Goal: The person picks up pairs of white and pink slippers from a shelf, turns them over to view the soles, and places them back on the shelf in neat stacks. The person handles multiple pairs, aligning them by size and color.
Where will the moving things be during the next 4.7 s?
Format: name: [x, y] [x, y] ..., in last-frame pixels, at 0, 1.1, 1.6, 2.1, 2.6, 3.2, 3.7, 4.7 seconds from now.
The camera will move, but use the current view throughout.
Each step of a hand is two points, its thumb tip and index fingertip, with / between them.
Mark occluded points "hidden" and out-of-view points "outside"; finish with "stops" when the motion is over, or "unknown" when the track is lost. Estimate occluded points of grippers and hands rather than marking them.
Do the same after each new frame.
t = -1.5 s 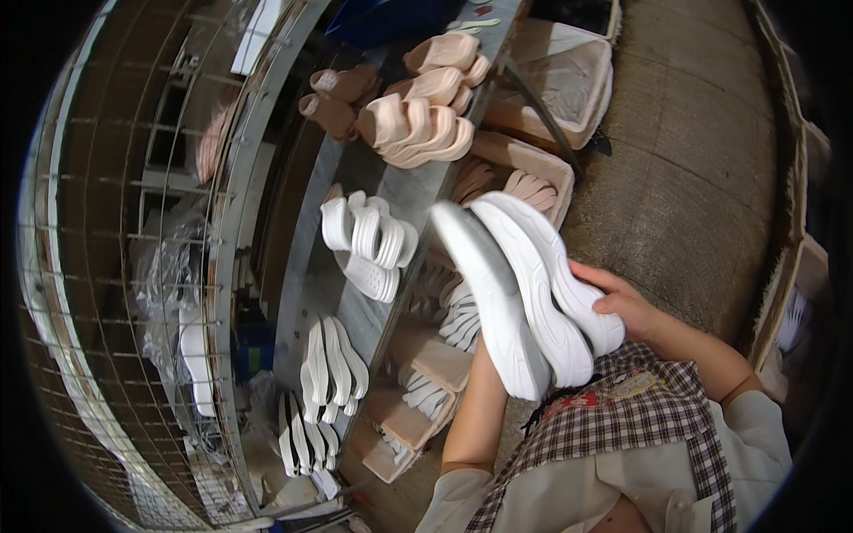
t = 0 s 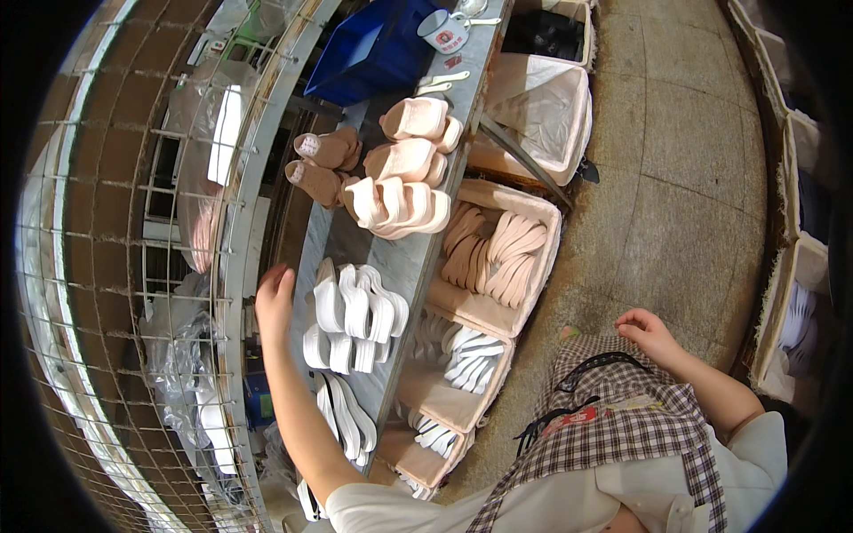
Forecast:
bunch of pink slipper soles: [328, 147] [323, 152] [316, 114] [581, 91] [632, 135] [623, 159] [624, 157] [627, 163]
left hand: [288, 273]/[282, 265] [336, 167]/[343, 167] [315, 151]/[324, 145] [595, 146]/[565, 141] [595, 100]/[616, 115] [591, 134]/[618, 141] [596, 129]/[618, 143] [604, 133]/[625, 152]
right hand: [621, 329]/[618, 324] [575, 201]/[576, 201] [558, 148]/[555, 140] [623, 73]/[582, 77] [653, 98]/[633, 109] [644, 129]/[623, 146] [645, 130]/[622, 151] [648, 141]/[625, 158]

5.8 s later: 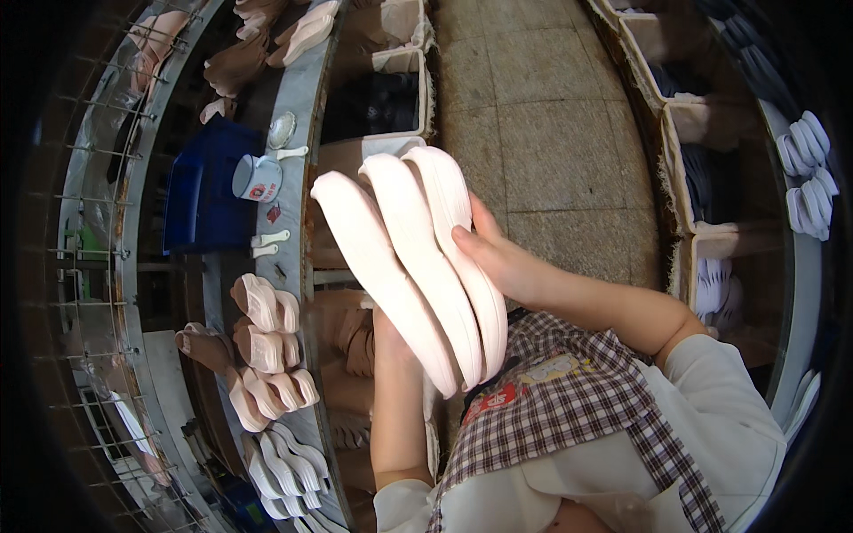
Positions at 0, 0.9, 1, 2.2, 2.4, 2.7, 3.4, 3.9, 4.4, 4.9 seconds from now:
bunch of pink slipper soles: [416, 264] [387, 274] [385, 274] [403, 261] [402, 281] [409, 282] [406, 287] stops
left hand: [400, 258]/[418, 240] [371, 252]/[388, 224] [370, 253]/[387, 226] [397, 287]/[394, 254] [379, 295]/[402, 253] [415, 281]/[412, 244] [375, 311]/[380, 275] [372, 310]/[376, 275] [369, 318]/[373, 282] [367, 317]/[380, 280]
right hand: [444, 235]/[457, 192] [443, 329]/[457, 204] [443, 332]/[456, 204] [457, 306]/[444, 207] [456, 297]/[437, 202] [455, 284]/[431, 208] [476, 260]/[454, 260] [476, 247]/[461, 255] [483, 260]/[438, 228] [492, 272]/[446, 236]

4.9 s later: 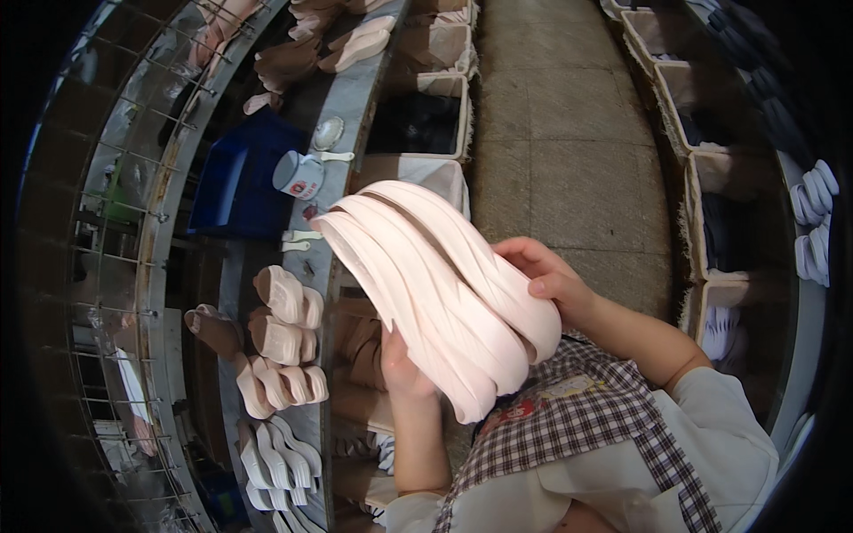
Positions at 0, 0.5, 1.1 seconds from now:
right hand: [528, 287]/[488, 251] [536, 308]/[495, 269] [506, 311]/[480, 274]

